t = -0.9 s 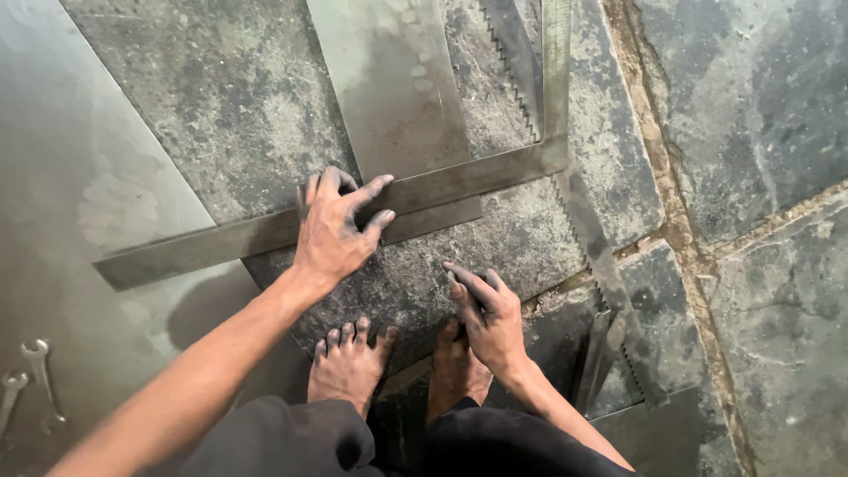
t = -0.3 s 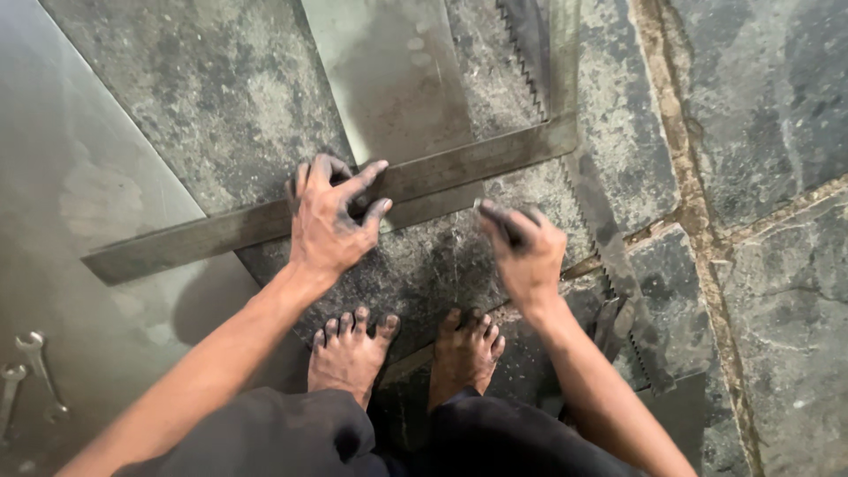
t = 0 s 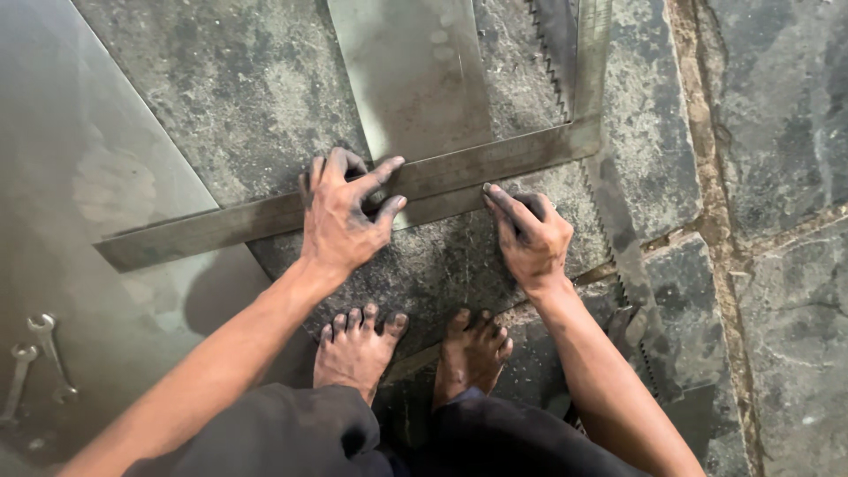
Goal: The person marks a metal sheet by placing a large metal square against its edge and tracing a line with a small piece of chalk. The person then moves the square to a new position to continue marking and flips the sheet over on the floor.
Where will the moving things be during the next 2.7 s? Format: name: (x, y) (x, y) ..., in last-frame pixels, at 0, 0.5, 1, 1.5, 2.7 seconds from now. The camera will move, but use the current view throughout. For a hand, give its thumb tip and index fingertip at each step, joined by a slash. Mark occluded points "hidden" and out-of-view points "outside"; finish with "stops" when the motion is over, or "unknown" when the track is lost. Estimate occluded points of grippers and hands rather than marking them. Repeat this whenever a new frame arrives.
small piece of chalk: (486, 188) (476, 191) (465, 195) (474, 193) (438, 211)
left hand: (399, 205)/(398, 162) (401, 213)/(401, 171) (400, 208)/(398, 166) (403, 209)/(399, 170) (362, 203)/(397, 168)
right hand: (493, 201)/(494, 184) (495, 237)/(500, 226) (474, 207)/(472, 192) (482, 223)/(483, 208) (445, 226)/(442, 205)

